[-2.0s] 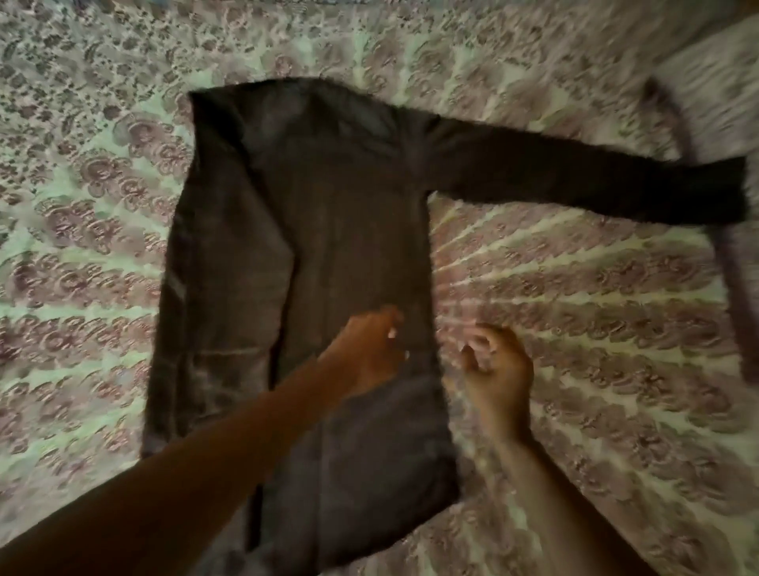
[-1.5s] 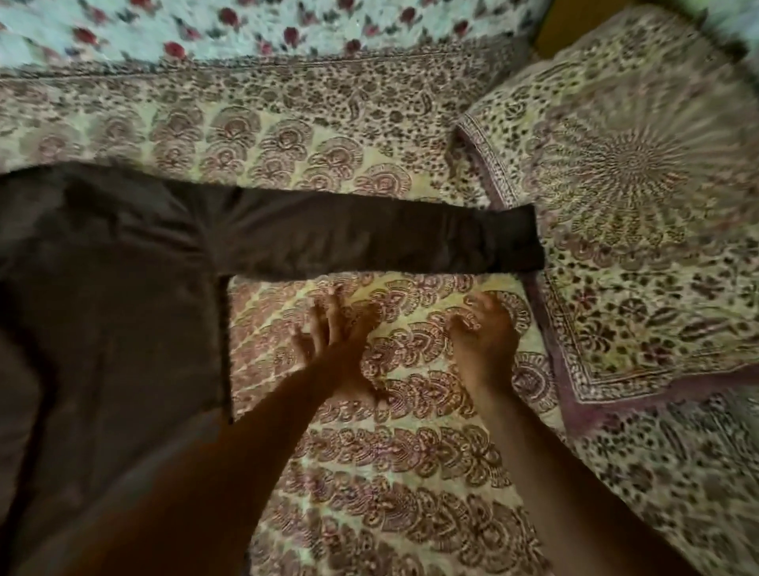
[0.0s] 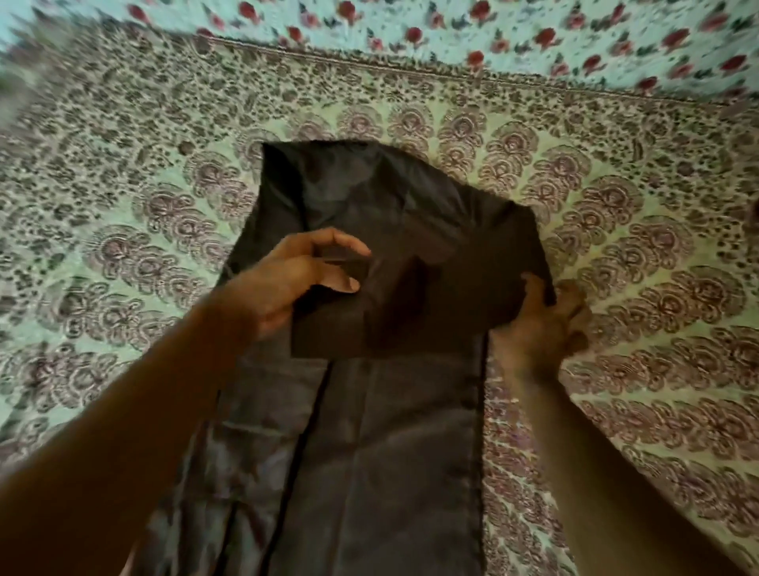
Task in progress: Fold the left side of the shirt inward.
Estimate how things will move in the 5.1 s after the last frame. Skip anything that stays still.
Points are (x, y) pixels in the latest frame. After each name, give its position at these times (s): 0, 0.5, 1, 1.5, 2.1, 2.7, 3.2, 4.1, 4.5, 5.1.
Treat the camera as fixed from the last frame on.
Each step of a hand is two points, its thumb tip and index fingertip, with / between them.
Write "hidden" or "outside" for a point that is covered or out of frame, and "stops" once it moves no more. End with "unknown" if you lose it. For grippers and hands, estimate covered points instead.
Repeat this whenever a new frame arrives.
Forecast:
dark brown button-up shirt: (356, 380) (342, 347) (329, 324) (343, 315) (329, 293) (320, 337) (317, 354) (310, 368) (309, 367) (309, 353)
left hand: (349, 296)/(365, 261) (146, 144)/(162, 142) (247, 183)/(255, 159) (424, 197)/(411, 176) (424, 263)/(422, 247) (390, 470)/(371, 416) (370, 561)/(356, 516) outside/(352, 568) outside/(379, 548) outside/(363, 483)
right hand: (488, 323)/(526, 283) (377, 247)/(382, 225) (358, 264)/(361, 231) (418, 349)/(432, 328) (392, 452)/(422, 402) (348, 556)/(370, 524) outside outside outside outside/(399, 459)

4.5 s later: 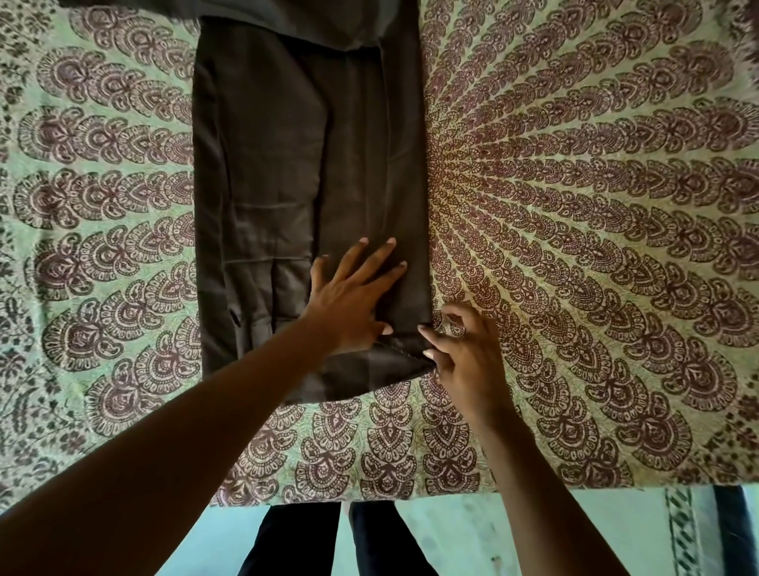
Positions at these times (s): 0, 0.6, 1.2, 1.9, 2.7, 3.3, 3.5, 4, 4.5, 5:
dark brown button-up shirt: (312, 137) (308, 131) (308, 131) (308, 131) (276, 98) (284, 76) (306, 122) (316, 142) (317, 146) (336, 114)
left hand: (394, 334)/(404, 260) (393, 333)/(382, 217) (383, 306)/(374, 215) (149, 6)/outside outside (324, 121)/(331, 84) (329, 194)/(344, 173) (347, 280)/(340, 255) (343, 308)/(339, 280) (326, 111)/(328, 111)
right hand: (428, 355)/(424, 325) (421, 287)/(408, 195) (393, 308)/(398, 235) (242, 48)/outside (237, 61)/(252, 19) outside (390, 85)/(385, 75) (390, 216)/(397, 192) (400, 269)/(416, 262) (400, 108)/(416, 118)

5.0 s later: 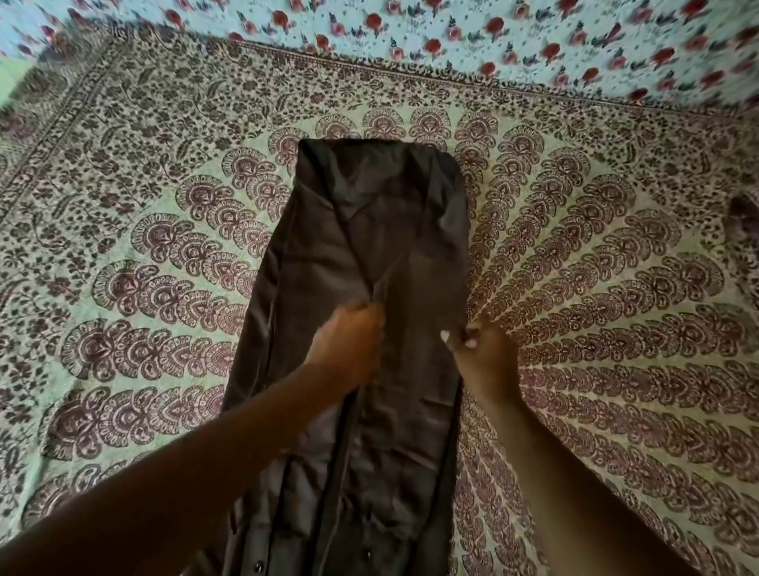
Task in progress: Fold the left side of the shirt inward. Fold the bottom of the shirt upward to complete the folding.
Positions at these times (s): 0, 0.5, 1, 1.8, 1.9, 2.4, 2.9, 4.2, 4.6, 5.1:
dark brown button-up shirt: (385, 338) (383, 329) (383, 331) (373, 316) (373, 316) (369, 326) (369, 326) (369, 326) (358, 337) (356, 329)
left hand: (376, 331)/(377, 328) (408, 299)/(393, 254) (408, 294)/(396, 252) (386, 269)/(384, 274) (385, 268)/(382, 274) (388, 290)/(397, 273) (381, 437)/(379, 394) outside/(251, 522) outside/(238, 526) (251, 447)/(257, 437)
right hand: (443, 331)/(457, 343) (434, 193)/(455, 198) (460, 200)/(467, 208) (466, 183)/(478, 191) (465, 195)/(479, 196) (429, 322)/(431, 305) (420, 446)/(426, 420) outside/(396, 568) outside (433, 496)/(417, 469)

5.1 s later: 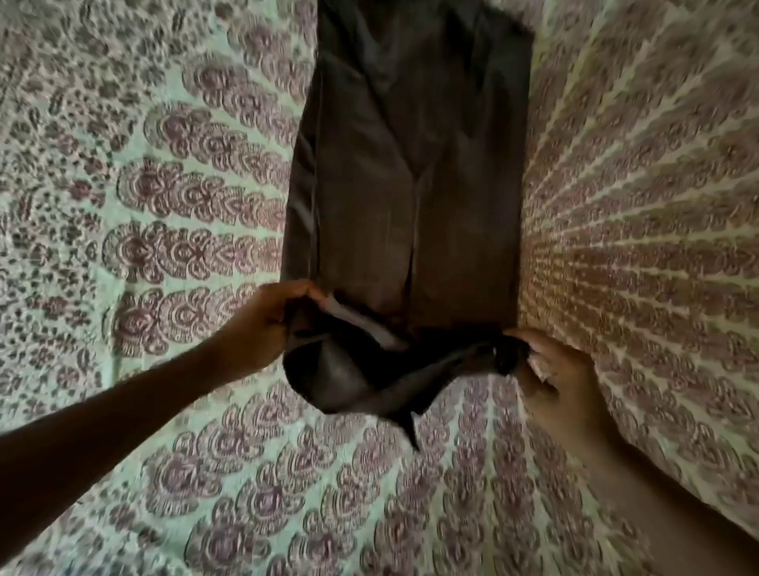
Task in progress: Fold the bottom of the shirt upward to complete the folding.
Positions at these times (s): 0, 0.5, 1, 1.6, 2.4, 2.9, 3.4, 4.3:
dark brown button-up shirt: (406, 214) (411, 177) (413, 167) (415, 160) (413, 159) (423, 64) (422, 84) (419, 80)
left hand: (321, 325)/(327, 315) (331, 222)/(320, 223) (312, 201)/(298, 209) (361, 264)/(343, 210) (310, 306)/(322, 287) (325, 1)/(323, 0) (359, 14)/outside (363, 51)/(310, 32)
right hand: (506, 359)/(493, 333) (492, 242)/(507, 227) (491, 213)/(510, 199) (388, 281)/(400, 237) (502, 329)/(486, 285) (553, 74)/(552, 16) outside (441, 77)/(467, 36)

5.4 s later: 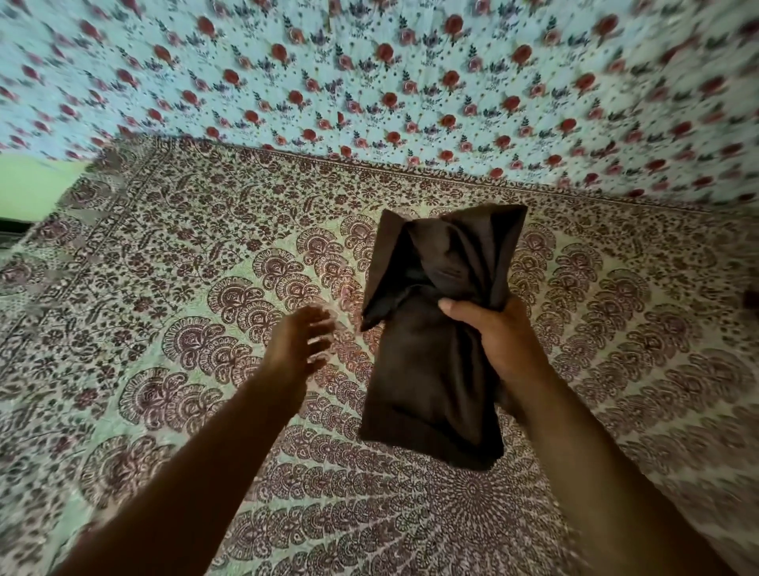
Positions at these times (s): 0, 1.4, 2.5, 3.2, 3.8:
dark brown button-up shirt: (439, 333) outside outside outside outside
left hand: (317, 314)/(335, 319) outside outside outside outside
right hand: (437, 303)/(448, 286) outside outside outside outside

